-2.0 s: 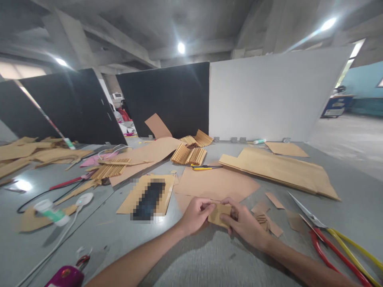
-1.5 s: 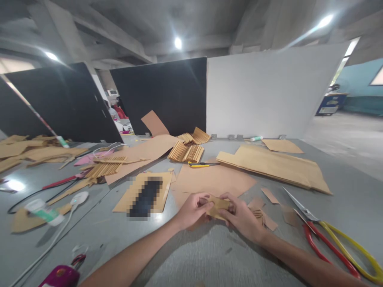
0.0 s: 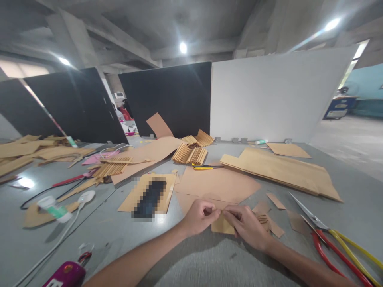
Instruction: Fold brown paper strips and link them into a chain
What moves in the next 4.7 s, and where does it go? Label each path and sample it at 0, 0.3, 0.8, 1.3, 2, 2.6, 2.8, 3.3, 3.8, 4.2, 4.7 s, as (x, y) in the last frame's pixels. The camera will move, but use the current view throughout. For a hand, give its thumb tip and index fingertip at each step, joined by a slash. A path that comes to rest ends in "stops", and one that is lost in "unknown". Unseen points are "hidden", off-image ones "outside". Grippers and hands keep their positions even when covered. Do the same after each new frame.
small yellow-tan folded paper piece: (223, 223) (222, 225) (224, 221) (226, 224) (230, 207) (223, 235) (211, 247) hidden hidden hidden (216, 265)
small pinkish-brown paper piece: hidden hidden hidden hidden hidden (230, 214) (227, 220) (240, 234) (238, 234) (241, 237) (234, 235)
left hand: (224, 212)/(210, 221) (222, 210)/(211, 225) (220, 215)/(218, 228) (220, 216)/(222, 223) (226, 208)/(228, 209) (217, 237)/(224, 227) (213, 246)/(213, 234) (221, 236)/(233, 223) (233, 241)/(240, 235) (230, 237)/(243, 237) (238, 249)/(235, 212)
right hand: (223, 210)/(228, 227) (224, 211)/(224, 222) (231, 212)/(226, 215) (228, 215)/(221, 222) (236, 195)/(239, 210) (232, 212)/(232, 214) (235, 220)/(231, 216) (252, 238)/(246, 225) (265, 257)/(245, 232) (267, 265)/(244, 236) (252, 250)/(236, 230)

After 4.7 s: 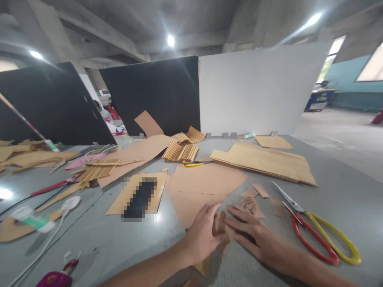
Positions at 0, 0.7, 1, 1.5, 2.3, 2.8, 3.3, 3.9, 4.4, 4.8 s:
small pinkish-brown paper piece: (222, 226) (224, 217) (222, 216) (219, 216) (221, 225) (223, 232) (224, 226) (227, 230) (223, 228) (223, 224)
left hand: (225, 239)/(223, 205) (226, 207)/(226, 217) (223, 203)/(224, 201) (220, 201)/(222, 210) (224, 214)/(224, 208) (222, 215)/(221, 225) (224, 214)/(220, 230) (229, 219)/(223, 235) (221, 218)/(211, 232) (218, 218)/(214, 230)
right hand: (238, 238)/(224, 222) (229, 204)/(226, 204) (225, 201)/(222, 200) (225, 206)/(223, 206) (227, 212)/(229, 211) (230, 213)/(230, 216) (225, 208)/(228, 222) (224, 208)/(226, 220) (220, 210)/(221, 221) (223, 209)/(224, 218)

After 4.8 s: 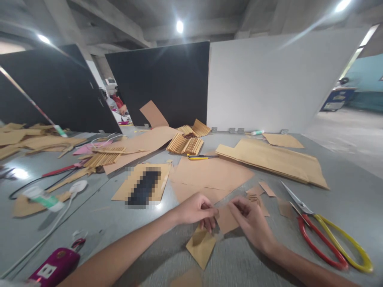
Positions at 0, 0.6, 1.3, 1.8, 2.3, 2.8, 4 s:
left hand: (223, 212)/(217, 224) (219, 207)/(216, 217) (219, 205)/(213, 214) (223, 213)/(214, 224) (221, 206)/(217, 213) (222, 208)/(220, 205) (223, 223)/(230, 224)
right hand: (227, 204)/(228, 212) (227, 202)/(226, 209) (227, 204)/(225, 209) (224, 207)/(223, 216) (226, 205)/(223, 208) (229, 202)/(220, 208) (252, 254)/(233, 218)

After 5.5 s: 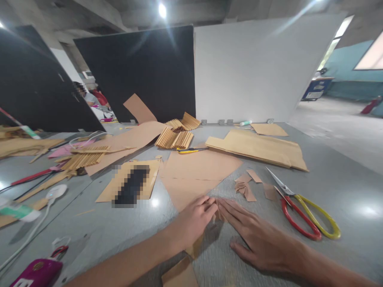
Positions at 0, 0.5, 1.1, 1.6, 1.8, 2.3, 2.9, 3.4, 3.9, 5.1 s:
small pinkish-brown paper piece: (219, 211) (222, 214) (225, 223) (219, 207) (218, 205) (210, 213) (211, 215) (218, 218) (228, 202) (216, 214)
left hand: (210, 215)/(219, 213) (221, 212)/(226, 198) (221, 212)/(223, 217) (210, 197)/(210, 203) (213, 197)/(214, 198) (216, 201)/(217, 208) (217, 203)/(215, 214) (219, 203)/(210, 219) (207, 192)/(208, 209) (214, 206)/(204, 223)
right hand: (235, 244)/(217, 208) (223, 220)/(211, 207) (230, 216)/(225, 220) (234, 201)/(229, 199) (223, 202)/(220, 198) (218, 204)/(218, 198) (217, 206)/(214, 201) (221, 199)/(222, 207) (232, 189)/(233, 196) (229, 202)/(228, 204)

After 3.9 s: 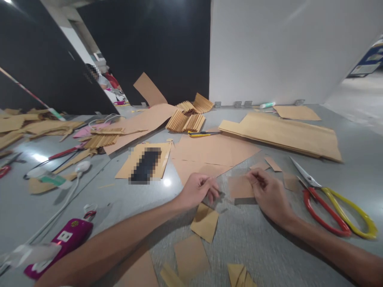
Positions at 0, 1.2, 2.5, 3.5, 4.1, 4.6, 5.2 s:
small pinkish-brown paper piece: (241, 187) (227, 198) (233, 193) (235, 191) (226, 186) (233, 195) (229, 196)
left hand: (219, 176)/(219, 192) (226, 190)/(215, 205) (225, 195)/(218, 206) (220, 190)/(220, 196) (220, 184)/(217, 196) (228, 194)/(226, 188) (222, 191)/(215, 202)
right hand: (246, 175)/(246, 182) (242, 187)/(241, 190) (244, 185)/(242, 184) (242, 183)/(240, 184) (237, 189)/(235, 184) (240, 192)/(231, 190) (243, 184)/(243, 186)

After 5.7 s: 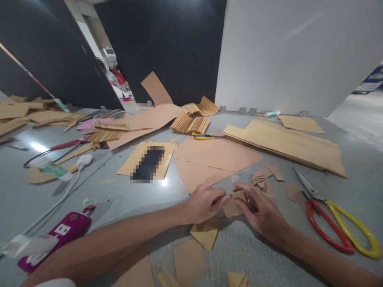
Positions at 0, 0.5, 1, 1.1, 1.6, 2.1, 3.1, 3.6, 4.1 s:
small pinkish-brown paper piece: (234, 205) (241, 190) (235, 197) (236, 198) (236, 200) (234, 200) (237, 198) (231, 194) (232, 198)
left hand: (228, 198)/(220, 206) (227, 191)/(219, 202) (229, 196)/(233, 187) (229, 197)/(234, 187) (226, 196)/(236, 182) (224, 193)/(233, 182) (229, 198)/(234, 202) (227, 196)/(232, 197) (227, 199)/(234, 197)
right hand: (239, 200)/(233, 188) (249, 185)/(247, 182) (248, 192)/(237, 191) (250, 191)/(237, 192) (248, 193)/(238, 189) (240, 202)/(238, 192) (251, 213)/(234, 198) (254, 220)/(237, 194) (246, 225)/(233, 192)

